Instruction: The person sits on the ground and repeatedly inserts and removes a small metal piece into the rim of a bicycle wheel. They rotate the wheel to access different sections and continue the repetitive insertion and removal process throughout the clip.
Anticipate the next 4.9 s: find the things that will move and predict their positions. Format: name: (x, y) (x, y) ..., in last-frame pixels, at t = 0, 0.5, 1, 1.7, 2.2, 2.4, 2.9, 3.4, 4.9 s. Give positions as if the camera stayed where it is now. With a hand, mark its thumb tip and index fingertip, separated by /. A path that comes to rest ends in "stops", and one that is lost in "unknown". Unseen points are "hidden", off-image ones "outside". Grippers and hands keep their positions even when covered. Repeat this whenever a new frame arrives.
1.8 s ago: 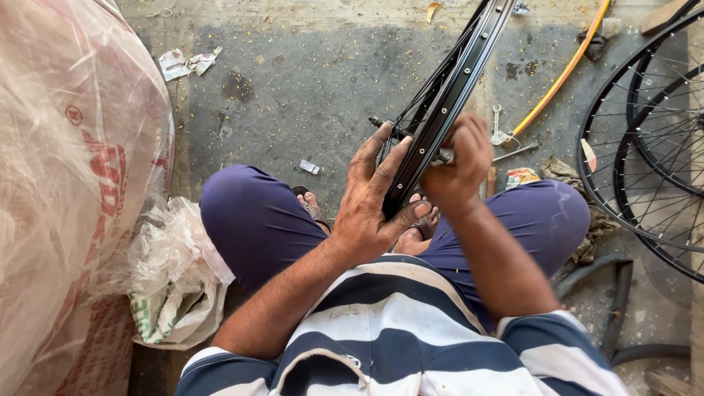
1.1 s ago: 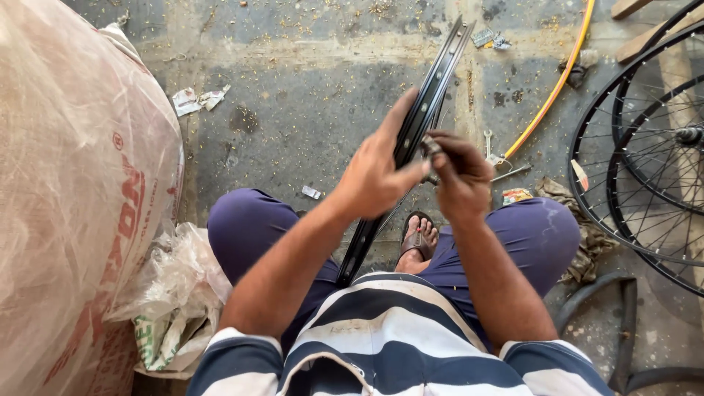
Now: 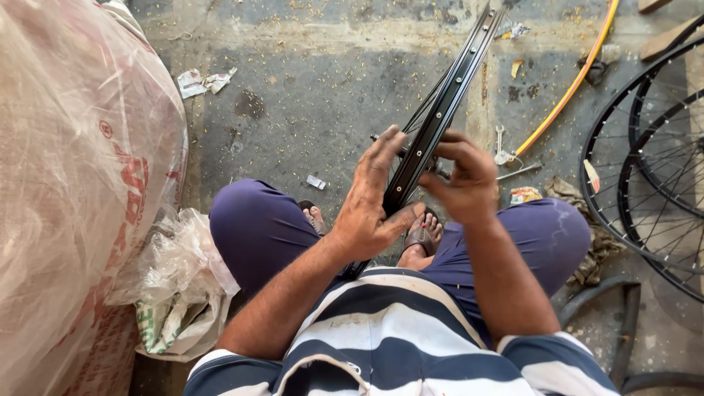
black spoked bicycle wheel: (429, 134) (436, 134) (444, 135) (450, 133) (447, 133) (450, 135) (447, 138) (447, 133) (424, 133)
small silver metal piece: (438, 167) (439, 168) (446, 169) (452, 173) (456, 168) (455, 169) (454, 170) (454, 171) hidden
left hand: (419, 208)/(395, 135) (427, 210)/(409, 137) (403, 240)/(392, 185) (436, 208)/(418, 143) (435, 214)/(420, 150) (436, 217)/(423, 154) (433, 216)/(422, 154) (431, 219)/(418, 156) (416, 205)/(399, 144)
right hand: (424, 168)/(433, 152) (418, 172)/(427, 141) (444, 160)/(446, 139) (425, 172)/(447, 154) (422, 170)/(436, 139) (426, 172)/(425, 145) (444, 182)/(425, 148) (433, 162)/(443, 154) (422, 164)/(448, 184)

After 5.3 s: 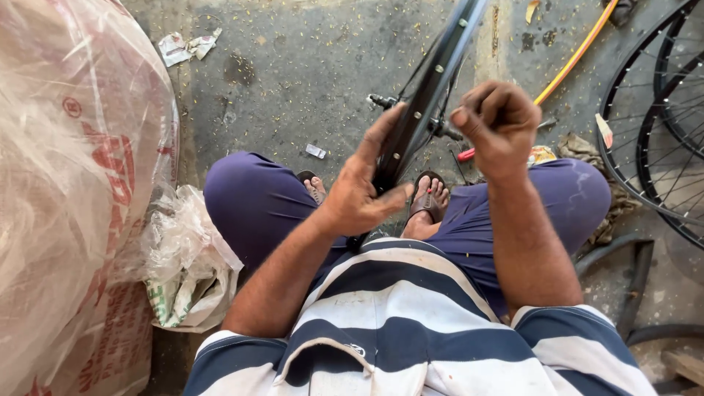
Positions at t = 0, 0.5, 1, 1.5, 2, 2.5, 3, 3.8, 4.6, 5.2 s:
black spoked bicycle wheel: (418, 110) (392, 100) (275, 22) (220, 30) (318, 30) (399, 95) (406, 90) (407, 115) (390, 154) (409, 114)
small silver metal piece: hidden hidden (371, 148) (405, 125) (443, 99) (446, 79) (401, 113) (410, 126) (416, 128) (421, 129)
left hand: (406, 187)/(398, 105) (377, 168)/(344, 83) (282, 135)/(191, 44) (257, 139)/(182, 81) (318, 105)/(267, 19) (364, 161)/(344, 85) (365, 171)/(342, 101) (376, 187)/(353, 122) (378, 199)/(346, 147) (379, 194)/(355, 125)
right hand: (457, 112)/(486, 125) (482, 71)/(502, 91) (354, 153)/(362, 138) (313, 120)/(296, 101) (441, 72)/(455, 79) (446, 90)/(459, 73) (382, 132)/(400, 116) (397, 147)/(413, 126) (426, 128)/(428, 124) (403, 147)/(423, 127)

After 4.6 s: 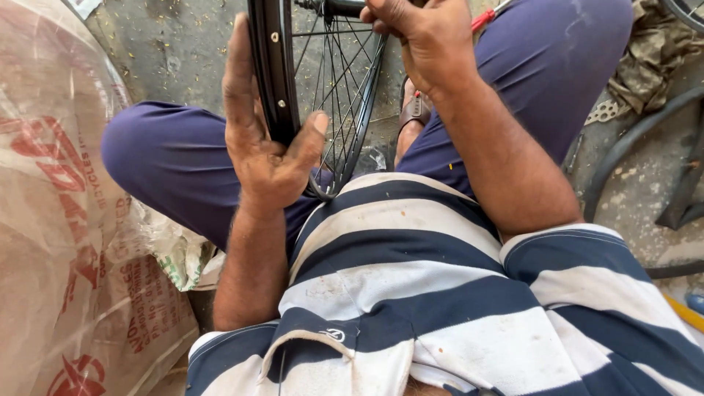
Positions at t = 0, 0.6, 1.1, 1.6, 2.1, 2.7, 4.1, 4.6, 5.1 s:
black spoked bicycle wheel: (313, 44) outside outside outside outside outside outside outside outside
small silver metal piece: outside outside (345, 15) (369, 29) (392, 43) (397, 29) (401, 34) (396, 43) (391, 54)
left hand: (322, 113)/(244, 48) (321, 105)/(251, 13) (328, 103)/(259, 9) (361, 113)/(275, 9) (374, 115)/(286, 14) (370, 112)/(282, 12) (380, 125)/(300, 25) stops
right hand: outside (343, 33)/outside (345, 47)/(350, 8) (366, 26)/outside (332, 37)/(380, 22) (380, 32)/(381, 10) (355, 59)/(355, 13) (386, 35)/(379, 6) (326, 36)/(380, 23)

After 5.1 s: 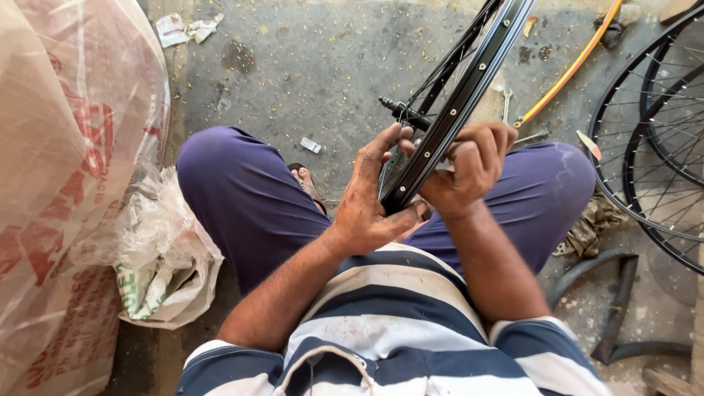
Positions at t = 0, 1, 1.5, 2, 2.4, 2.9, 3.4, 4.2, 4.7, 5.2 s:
black spoked bicycle wheel: (449, 110) (444, 110) (440, 107) (434, 95) (434, 90) (435, 77) (412, 63) (427, 70) (438, 71) (448, 77)
small silver metal piece: (444, 165) (442, 162) hidden hidden hidden hidden hidden (439, 125) (439, 123) (446, 120)
left hand: (417, 210)/(390, 127) (416, 209)/(386, 126) (441, 159)/(417, 53) (414, 174)/(405, 89) (427, 166)/(399, 76) (427, 163)/(409, 77) (404, 150)/(380, 67) (418, 159)/(381, 67) (426, 167)/(391, 74) (406, 202)/(395, 133)
right hand: (402, 139)/(444, 145) (398, 140)/(441, 144) (420, 167)/(424, 159) (427, 134)/(433, 114) (415, 118)/(426, 93) (431, 122)/(424, 94) (383, 108)/(375, 79) (420, 128)/(430, 109) (414, 142)/(432, 106) (440, 116)/(450, 91)

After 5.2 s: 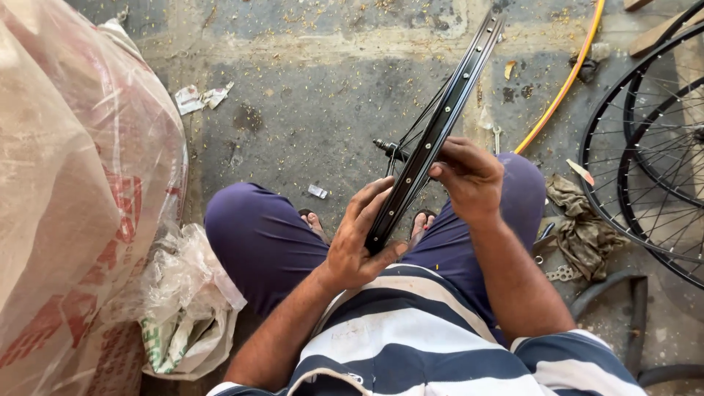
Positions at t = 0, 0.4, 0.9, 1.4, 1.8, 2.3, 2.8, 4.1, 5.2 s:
small silver metal piece: (436, 170) (441, 169) hidden hidden hidden (420, 172) hidden hidden (440, 184)
left hand: (406, 248)/(391, 188) (400, 255)/(384, 200) (420, 175)/(406, 119) (432, 225)/(379, 131) (427, 214)/(375, 130) (426, 207)/(376, 127) (423, 203)/(377, 126) (425, 214)/(383, 136) (433, 217)/(392, 137)
right hand: (431, 165)/(437, 144) (402, 170)/(424, 151) (432, 161)/(426, 152) (427, 178)/(408, 165) (402, 186)/(401, 163) (399, 176)/(394, 151) (421, 183)/(391, 164) (422, 183)/(407, 149) (425, 185)/(426, 171)

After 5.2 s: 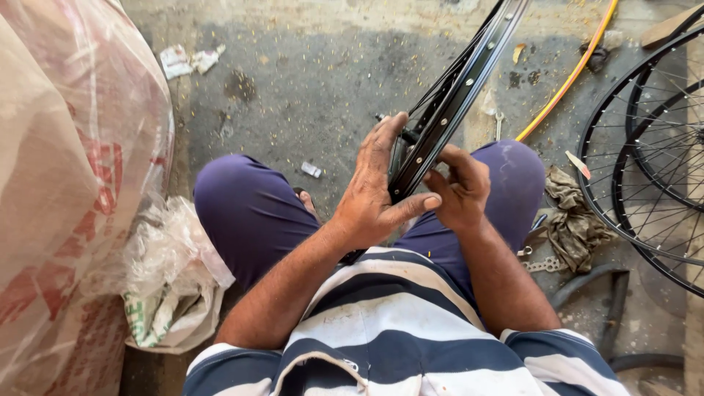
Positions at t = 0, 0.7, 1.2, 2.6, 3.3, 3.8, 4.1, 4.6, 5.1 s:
black spoked bicycle wheel: (440, 121) (446, 118) (443, 121) (448, 116) (449, 110) (421, 123) (433, 119) (448, 115) (448, 115)
small silver metal piece: (443, 169) (445, 164) (447, 160) hidden hidden hidden (453, 117) hidden hidden
left hand: (435, 204)/(397, 116) (421, 202)/(409, 114) (426, 198)/(397, 115) (432, 192)/(411, 123) (424, 186)/(404, 130) (443, 149)/(409, 57) (423, 172)/(418, 86) (410, 212)/(385, 135) (410, 213)/(387, 137)
right hand: (427, 169)/(430, 155) (440, 153)/(437, 134) (422, 144)/(440, 136) (406, 148)/(416, 118) (419, 161)/(416, 117) (417, 154)/(423, 148) (456, 124)/(460, 104) (436, 132)/(412, 128) (413, 128)/(442, 145)

